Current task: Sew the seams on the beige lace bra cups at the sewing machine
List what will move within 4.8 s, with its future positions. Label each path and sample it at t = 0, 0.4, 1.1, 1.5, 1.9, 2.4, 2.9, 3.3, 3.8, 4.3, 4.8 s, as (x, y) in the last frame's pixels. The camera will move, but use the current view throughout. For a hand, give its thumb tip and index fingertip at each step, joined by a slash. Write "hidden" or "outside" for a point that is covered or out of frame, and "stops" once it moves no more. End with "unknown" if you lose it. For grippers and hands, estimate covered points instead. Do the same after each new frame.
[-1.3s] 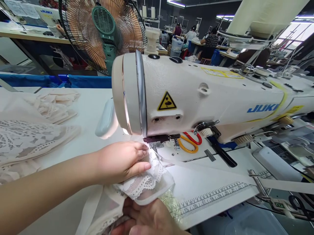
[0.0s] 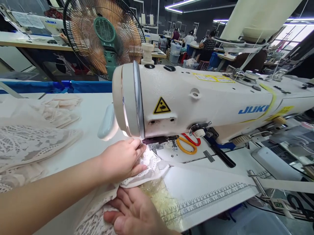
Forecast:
beige lace bra: (115, 189) (115, 187) (115, 184) (114, 176) (114, 165) (111, 160) (106, 160) (115, 187) (123, 183) (129, 177) (128, 176)
right hand: (109, 231)/(109, 186) outside/(115, 218) (170, 184)/(158, 181) (160, 180)/(153, 171) (154, 178)/(149, 157) (154, 180)/(149, 159) (157, 186)/(150, 164) (155, 223)/(147, 201) (142, 221)/(148, 178) (150, 192)/(147, 198) (151, 190)/(148, 197)

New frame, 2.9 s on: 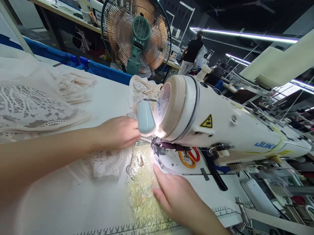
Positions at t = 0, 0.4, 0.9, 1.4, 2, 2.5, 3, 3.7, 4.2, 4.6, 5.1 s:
beige lace bra: (115, 149) (120, 180) (132, 178) (130, 173) (132, 172) (131, 175) (131, 175) (133, 174) (134, 173) stops
left hand: (140, 135)/(131, 140) (116, 168)/(103, 175) (151, 156)/(143, 155) (133, 156)/(141, 156) (140, 146)/(140, 145) (141, 152)/(139, 152) (145, 152)/(140, 158) (150, 158)/(151, 153) (148, 165)/(152, 153) (146, 164)/(150, 156) (135, 192)/(146, 166)
right hand: (157, 190)/(152, 166) (154, 227)/(147, 203) (144, 222)/(155, 179) (149, 195)/(144, 200) (150, 192)/(146, 199) (150, 196)/(145, 202) (152, 196)/(146, 202) (156, 186)/(149, 189) (156, 183)/(150, 188) (155, 181)/(149, 182) (160, 187)/(153, 181)

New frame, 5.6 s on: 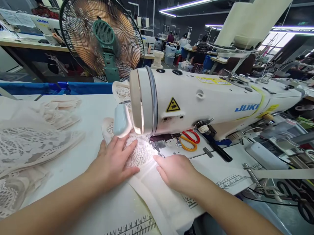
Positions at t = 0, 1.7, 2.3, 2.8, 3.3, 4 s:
beige lace bra: (140, 159) (140, 150) (137, 145) (137, 141) (136, 142) (132, 137)
left hand: (135, 165)/(136, 142) (135, 140)/(134, 138) (158, 183)/(153, 156) (154, 175)/(155, 157) (151, 197)/(161, 186) (145, 170)/(153, 168)
right hand: (160, 168)/(155, 160) (170, 193)/(169, 181) (175, 197)/(171, 195) (175, 193)/(171, 191) (174, 191)/(169, 190) (164, 180)/(163, 175)

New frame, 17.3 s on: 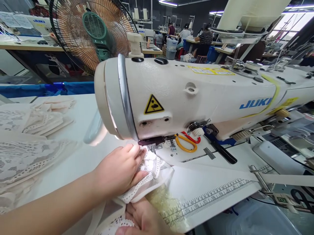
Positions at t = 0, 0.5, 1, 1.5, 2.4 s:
beige lace bra: (123, 199) (106, 193) (106, 186) (107, 170) (102, 163)
left hand: (146, 170)/(143, 153) (132, 166)/(145, 160) (146, 205)/(157, 187) (142, 175)/(153, 172) (136, 151)/(143, 148)
right hand: outside/(101, 202) outside/(97, 229) (169, 188)/(160, 190) (161, 180)/(154, 172) (155, 177)/(150, 161)

